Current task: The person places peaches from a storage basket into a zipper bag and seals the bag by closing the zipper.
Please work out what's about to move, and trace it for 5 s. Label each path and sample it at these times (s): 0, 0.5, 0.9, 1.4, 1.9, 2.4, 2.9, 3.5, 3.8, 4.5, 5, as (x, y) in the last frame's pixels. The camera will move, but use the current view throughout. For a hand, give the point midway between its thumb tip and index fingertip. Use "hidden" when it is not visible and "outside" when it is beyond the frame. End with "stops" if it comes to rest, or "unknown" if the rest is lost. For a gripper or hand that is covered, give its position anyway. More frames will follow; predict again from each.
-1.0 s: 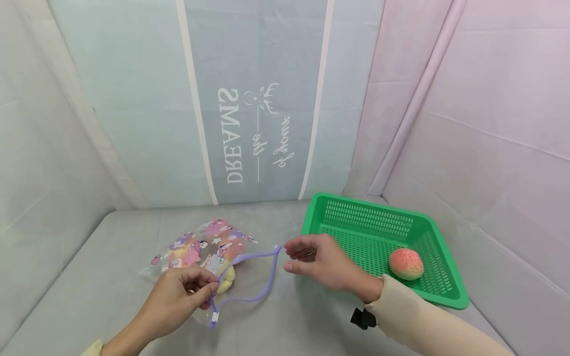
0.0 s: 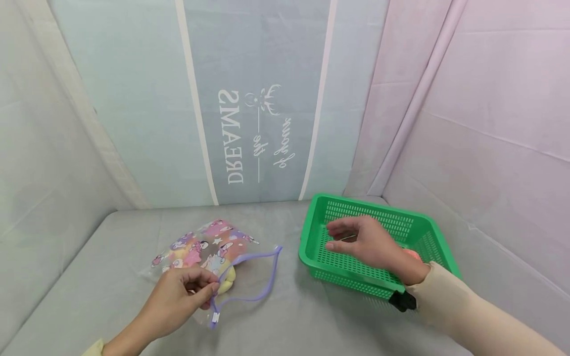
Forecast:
pink-red peach: (411, 258) (411, 258) (411, 258) (411, 258) (411, 258) (402, 266) (402, 266) (399, 264) (391, 258) (371, 235) (353, 232)
right hand: (331, 241) (360, 230) (382, 234) (393, 244) (401, 252) (408, 258) (412, 264) (407, 259) (401, 253) (383, 231) (368, 229)

